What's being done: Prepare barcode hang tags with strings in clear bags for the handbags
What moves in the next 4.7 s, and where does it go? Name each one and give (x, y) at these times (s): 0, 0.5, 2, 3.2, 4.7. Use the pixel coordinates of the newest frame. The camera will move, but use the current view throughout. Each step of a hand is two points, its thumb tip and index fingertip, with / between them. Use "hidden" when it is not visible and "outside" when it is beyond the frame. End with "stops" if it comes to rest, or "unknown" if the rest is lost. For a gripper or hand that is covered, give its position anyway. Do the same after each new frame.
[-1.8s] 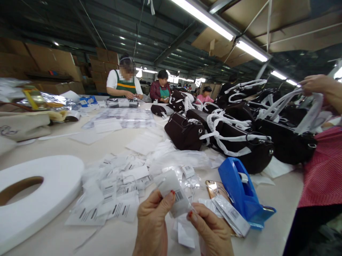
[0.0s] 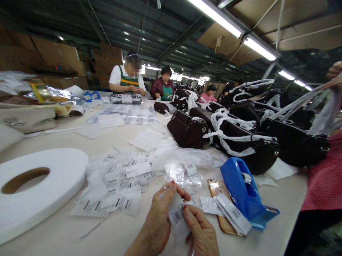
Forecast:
barcode hang tag in clear bag: (178, 215) (179, 222) (198, 216) (188, 220) (185, 225)
left hand: (176, 183)/(181, 195) (181, 188)/(186, 203) (191, 214)/(184, 206) (181, 197)/(181, 197) (179, 200)/(179, 204)
right hand: (185, 209)/(182, 210) (183, 212)/(182, 217) (202, 201)/(200, 207) (194, 205)/(191, 211) (191, 206)/(193, 217)

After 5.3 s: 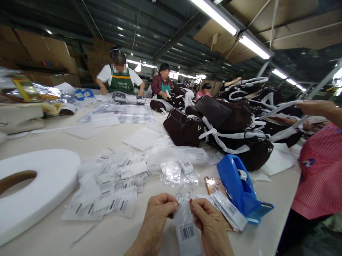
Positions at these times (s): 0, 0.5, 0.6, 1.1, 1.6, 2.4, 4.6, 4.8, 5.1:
barcode hang tag in clear bag: (186, 229) (189, 231) (188, 233) (203, 242) (201, 242) (197, 227) outside stops
left hand: (178, 205)/(179, 209) (175, 200)/(177, 200) (181, 208)/(182, 191) (194, 247)/(193, 237) (188, 228)/(183, 240) (188, 216)/(179, 224) outside outside outside
right hand: (191, 202)/(192, 212) (190, 204)/(189, 211) (189, 208)/(187, 215) (199, 218)/(200, 227) (197, 212)/(199, 223) (195, 218)/(196, 219) unknown

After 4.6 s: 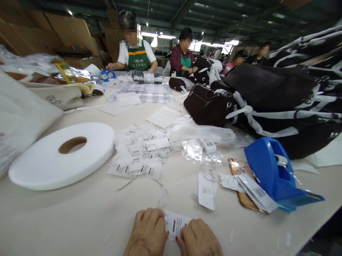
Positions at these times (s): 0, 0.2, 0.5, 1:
barcode hang tag in clear bag: (177, 225) (175, 225) (177, 226) (181, 233)

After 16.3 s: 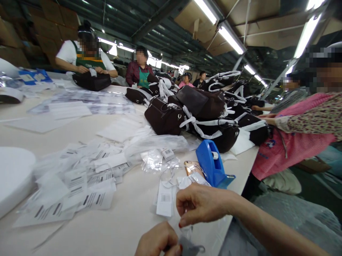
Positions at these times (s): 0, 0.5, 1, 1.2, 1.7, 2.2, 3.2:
barcode hang tag in clear bag: (188, 246) (192, 245) (231, 222) (242, 207) (236, 198) stops
right hand: (182, 231)/(185, 219) (188, 249)/(190, 233) (227, 205)/(229, 200) (239, 187)/(241, 186) (233, 169)/(230, 171) (228, 172)/(226, 173) (234, 168)/(232, 170)

